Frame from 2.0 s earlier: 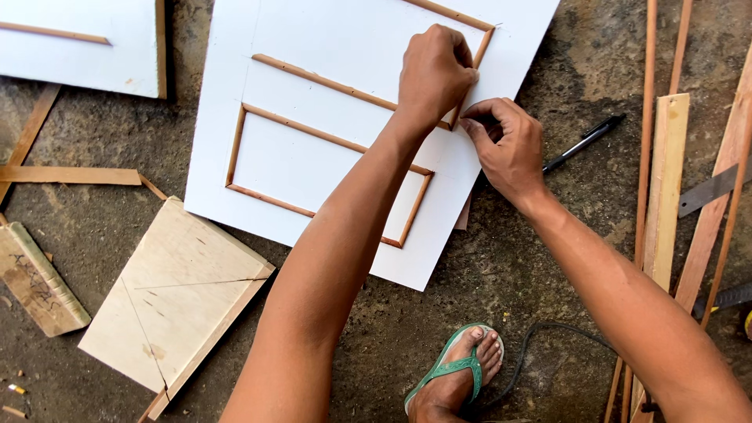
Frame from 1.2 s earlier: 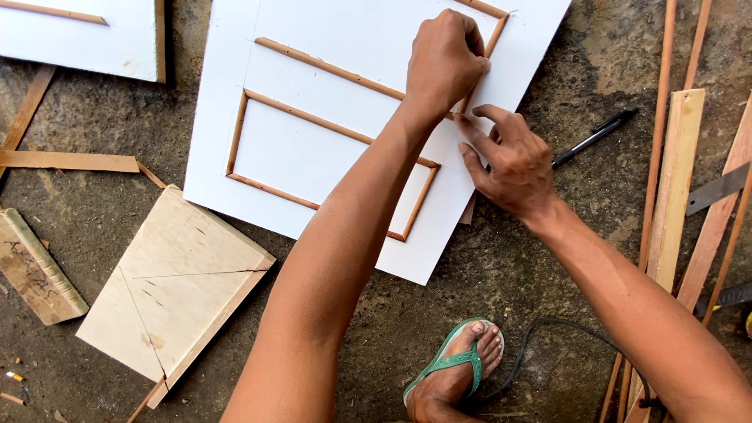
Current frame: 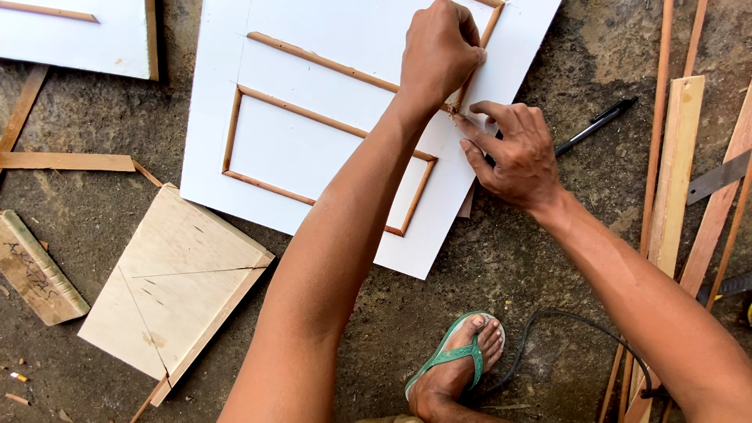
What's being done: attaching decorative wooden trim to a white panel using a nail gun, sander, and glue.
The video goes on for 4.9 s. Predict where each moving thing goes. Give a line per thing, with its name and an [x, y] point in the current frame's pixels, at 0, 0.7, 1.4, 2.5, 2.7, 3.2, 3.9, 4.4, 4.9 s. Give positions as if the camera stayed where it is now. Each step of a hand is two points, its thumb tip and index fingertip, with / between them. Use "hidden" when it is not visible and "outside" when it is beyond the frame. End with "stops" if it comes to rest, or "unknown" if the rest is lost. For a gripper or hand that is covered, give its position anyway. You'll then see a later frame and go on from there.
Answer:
right hand: [462, 139]/[459, 109] [453, 115]/[467, 115] [460, 134]/[460, 101] [456, 114]/[468, 114] [458, 108]/[465, 107] [454, 137]/[454, 101] [447, 143]/[446, 99] [450, 147]/[452, 102] [456, 149]/[454, 120]

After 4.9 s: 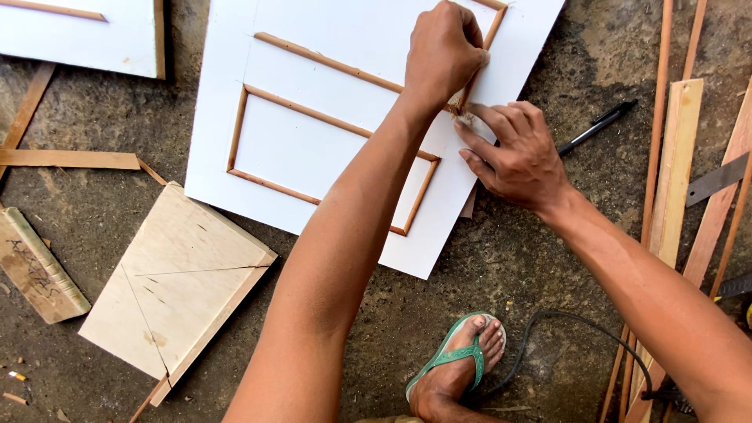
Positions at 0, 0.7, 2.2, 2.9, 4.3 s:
left hand: [468, 63]/[473, 57] [470, 63]/[473, 57] [473, 63]/[473, 58] [478, 62]/[480, 60] [487, 72]/[480, 67]
right hand: [460, 149]/[459, 120] [459, 129]/[463, 97] [458, 141]/[455, 111] [481, 247]/[487, 247] [527, 364]/[512, 359]

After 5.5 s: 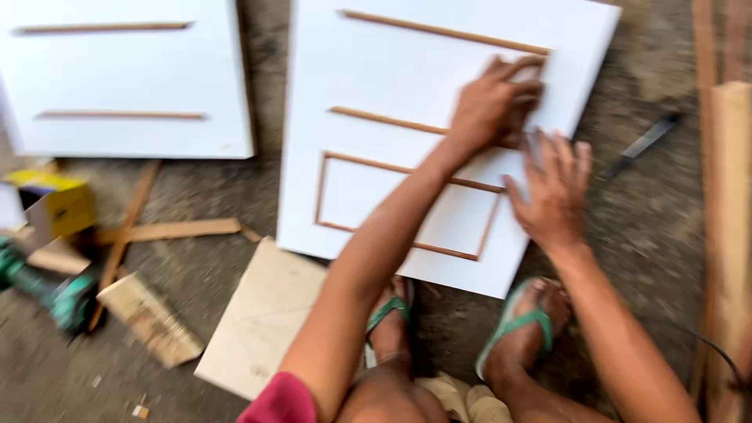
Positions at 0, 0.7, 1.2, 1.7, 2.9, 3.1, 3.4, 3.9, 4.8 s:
left hand: [535, 99]/[534, 102] [535, 102]/[543, 90] stops
right hand: [506, 176]/[526, 139] [534, 154]/[532, 149] [526, 146]/[528, 145] [526, 144]/[528, 142] [519, 175]/[526, 162] [509, 166]/[525, 162] [516, 155]/[524, 155] [517, 154]/[524, 151] [537, 162]/[539, 155]

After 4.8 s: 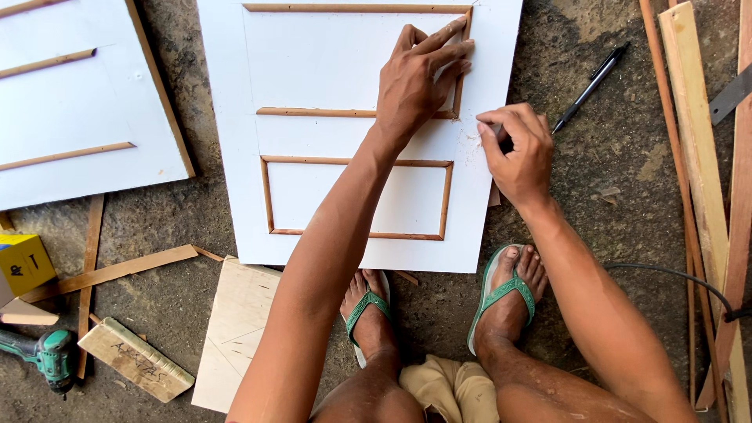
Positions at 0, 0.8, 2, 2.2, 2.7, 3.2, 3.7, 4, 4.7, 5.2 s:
right hand: [481, 126]/[482, 118] [549, 124]/[563, 103] [468, 143]/[480, 134] [464, 134]/[468, 131] [457, 131]/[466, 135] [462, 124]/[459, 108] [455, 134]/[459, 110] [449, 133]/[458, 115] stops

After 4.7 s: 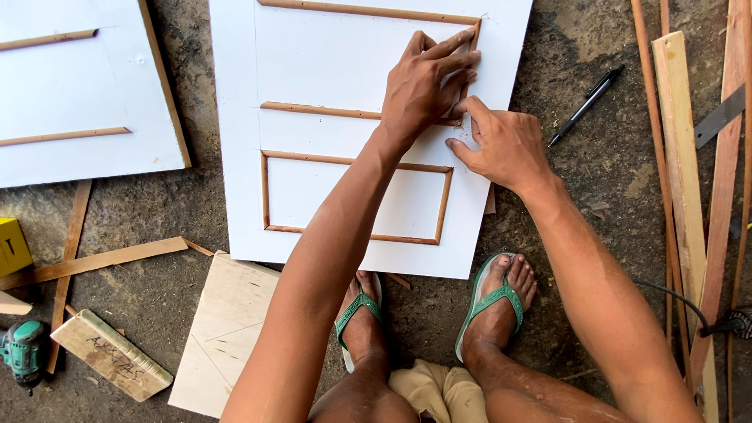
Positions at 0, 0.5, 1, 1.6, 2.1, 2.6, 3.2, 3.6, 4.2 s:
right hand: [450, 142]/[465, 118] [451, 143]/[465, 121] [458, 145]/[467, 116] [454, 159]/[460, 120] [454, 161]/[465, 121] [456, 154]/[469, 113] [451, 167]/[452, 139] [458, 160]/[458, 134] [456, 157]/[455, 132]

